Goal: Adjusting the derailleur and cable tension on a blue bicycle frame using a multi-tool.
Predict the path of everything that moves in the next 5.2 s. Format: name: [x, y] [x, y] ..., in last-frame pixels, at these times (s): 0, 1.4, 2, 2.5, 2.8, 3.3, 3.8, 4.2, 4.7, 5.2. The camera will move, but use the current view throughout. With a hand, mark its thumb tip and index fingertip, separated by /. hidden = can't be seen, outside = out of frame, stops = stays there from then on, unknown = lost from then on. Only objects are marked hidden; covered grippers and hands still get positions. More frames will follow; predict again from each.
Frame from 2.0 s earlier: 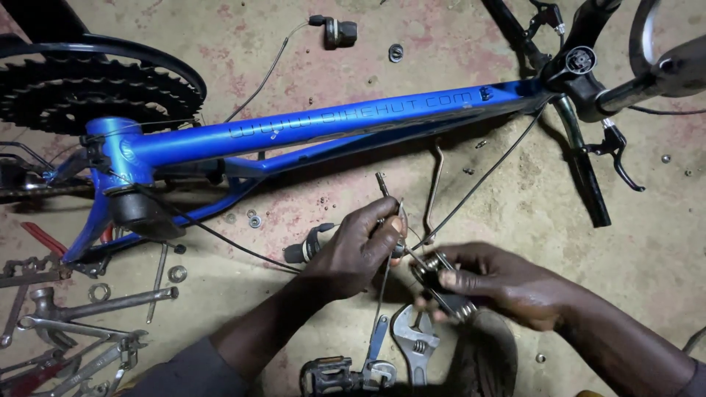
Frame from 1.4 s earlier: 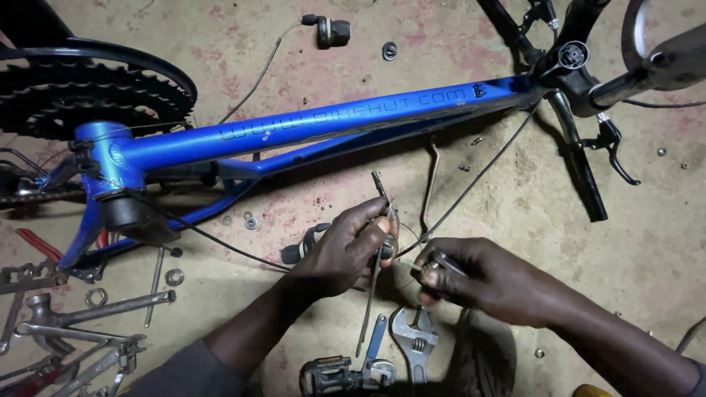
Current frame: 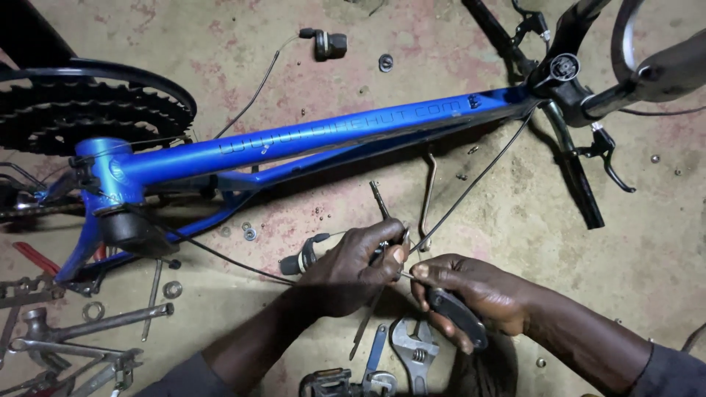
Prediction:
folding bike multi-tool: [455, 315] [497, 255] [497, 255] [497, 255] [497, 255] [493, 265] [445, 320] [417, 312] [414, 309] [439, 299]
dark metal brake caliper with cable: [388, 251] [392, 256] [380, 247] [363, 241] [345, 230] [343, 233] [378, 267] [403, 282] [405, 279] [408, 277]
flat silver cone wrench: [373, 303] [416, 278] [422, 294] [425, 300] [400, 303] stops
left hand: [403, 251]/[394, 263] [413, 269]/[404, 238] [399, 268]/[389, 228] [395, 262]/[374, 216] [364, 240]/[347, 213] [363, 240]/[347, 216] [406, 276]/[396, 256] [417, 283]/[408, 260] [403, 277]/[405, 254] [386, 263]/[405, 247]
right hand: [413, 267]/[421, 306] [418, 283]/[400, 280] [437, 291]/[438, 321] [437, 311]/[450, 319] [464, 278]/[465, 266] [482, 280]/[479, 258] [437, 295]/[438, 320] [434, 296]/[446, 310] [436, 296]/[451, 313] [437, 284]/[456, 312]

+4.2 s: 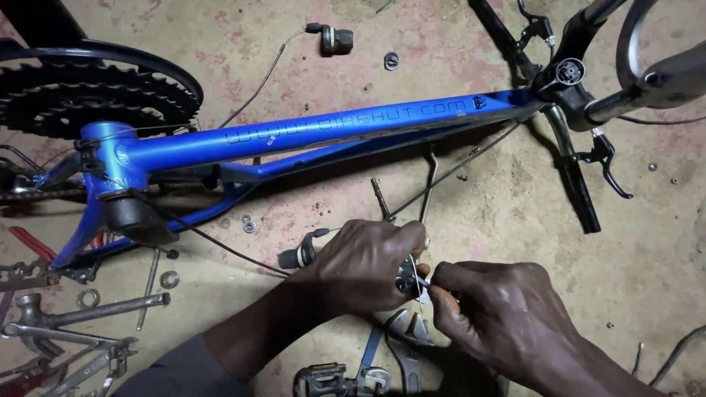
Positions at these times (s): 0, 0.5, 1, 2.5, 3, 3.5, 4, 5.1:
folding bike multi-tool: [441, 292] [437, 290] [457, 285] [473, 343] [463, 285] [455, 288] [457, 301] [461, 308]
dark metal brake caliper with cable: [407, 277] [409, 274] [411, 272] [399, 265] [386, 252] [394, 255] [393, 255] [402, 269]
left hand: [421, 278]/[412, 255] [406, 272]/[409, 249] [390, 258]/[409, 243] [421, 250]/[410, 258] [409, 250]/[396, 232] [411, 267]/[402, 237] [419, 256]/[401, 237] [391, 245]/[398, 255]
right hand: [438, 290]/[449, 305] [440, 291]/[454, 308] [440, 280]/[458, 308] [436, 337]/[410, 326] [429, 297]/[418, 243] [425, 299]/[418, 255] [426, 305]/[417, 262] [421, 305]/[434, 323]

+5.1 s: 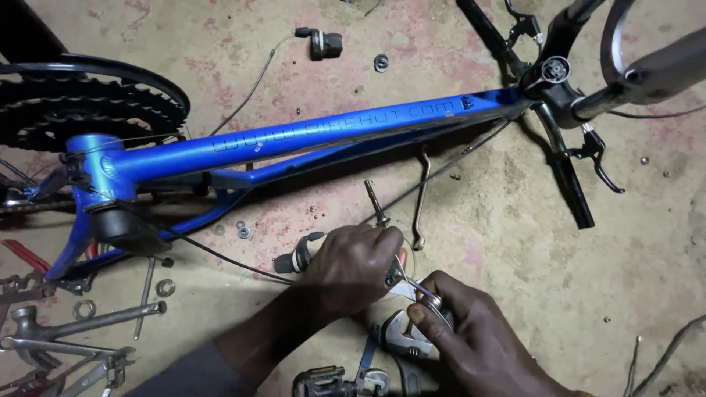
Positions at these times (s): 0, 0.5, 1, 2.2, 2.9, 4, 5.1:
folding bike multi-tool: [435, 309] [443, 316] [424, 301] [456, 259] [454, 317] [431, 323] [437, 320]
dark metal brake caliper with cable: [394, 270] [344, 222] [354, 233] [372, 241] [369, 297] [377, 305] hidden
left hand: [383, 246]/[389, 256] [349, 203]/[350, 206] [330, 202]/[370, 217] [324, 224]/[335, 217] [359, 254]/[374, 284] [396, 279]/[383, 291] [396, 290]/[381, 289]
right hand: [413, 305]/[427, 323] [419, 324]/[421, 305] [402, 304]/[409, 282] [438, 258]/[453, 241] [432, 328]/[421, 291] [412, 329]/[396, 300] [415, 341]/[424, 334]

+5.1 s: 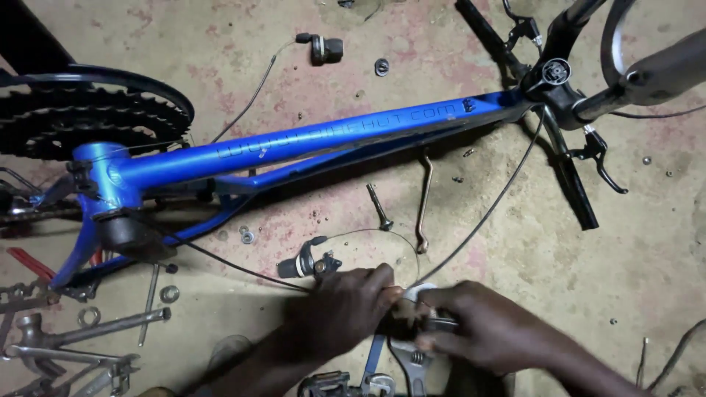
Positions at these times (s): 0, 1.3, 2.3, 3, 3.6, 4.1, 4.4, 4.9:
folding bike multi-tool: [439, 321] [447, 261] [490, 280] [492, 255] [489, 246] [471, 242] [487, 241] [476, 247]
dark metal brake caliper with cable: hidden [412, 280] [409, 278] [392, 264] [400, 270] [392, 257] [388, 251] [405, 260]
left hand: [398, 292]/[383, 290] [443, 304]/[421, 263] [429, 292]/[439, 269] [420, 251]/[428, 253] [433, 253]/[445, 269] [424, 255]/[431, 266] [387, 230]/[405, 236] [409, 264]/[427, 247]
right hand: [417, 342]/[426, 336] [431, 264]/[428, 260] [441, 274]/[420, 238] [441, 247]/[445, 247] [446, 228]/[458, 248] [428, 228]/[447, 249] [449, 232]/[451, 235] [431, 245]/[435, 242]

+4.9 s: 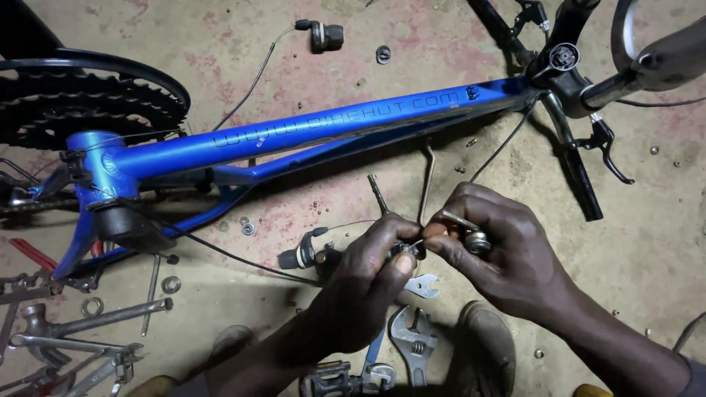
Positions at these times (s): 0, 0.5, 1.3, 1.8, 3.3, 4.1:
folding bike multi-tool: [474, 239] [482, 326] [430, 307] [465, 323] [443, 276] [426, 251]
dark metal brake caliper with cable: [402, 254] [379, 241] [370, 249] [360, 247] hidden [379, 260]
left hand: [406, 257]/[425, 241] [349, 262]/[402, 203] [349, 189]/[393, 245] [349, 190]/[384, 242] [431, 309]/[448, 260] [403, 272]/[412, 241]
right hand: [428, 238]/[433, 235] [466, 287]/[419, 266] [408, 295]/[404, 324] [443, 261]/[417, 296] [468, 245]/[426, 225] [459, 232]/[434, 221]

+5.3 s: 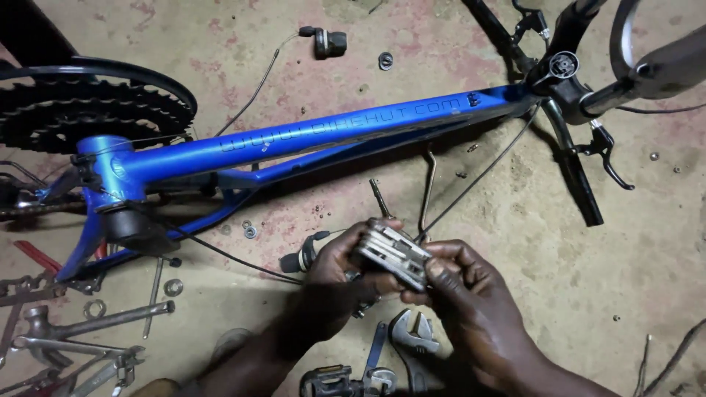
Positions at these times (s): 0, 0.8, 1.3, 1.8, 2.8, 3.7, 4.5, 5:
folding bike multi-tool: [395, 256] [384, 266] [397, 289] [398, 282] [399, 280] [393, 275] [381, 263] [386, 267]
dark metal brake caliper with cable: [364, 293] [357, 301] [368, 315] [366, 312] [368, 307] [369, 304] [359, 299] [364, 304]
left hand: [399, 284]/[400, 229] [370, 258]/[402, 243] [398, 276]/[401, 289] [390, 269]/[394, 289] [390, 271]/[406, 259] [376, 252]/[386, 274] [360, 245]/[400, 249] [372, 256]/[397, 265]
right hand: [426, 267]/[422, 257] [407, 388]/[428, 356] [404, 292]/[406, 246] [427, 275]/[405, 243] [403, 324]/[399, 254] [415, 307]/[405, 292] [413, 316]/[399, 286] [412, 279]/[417, 255]

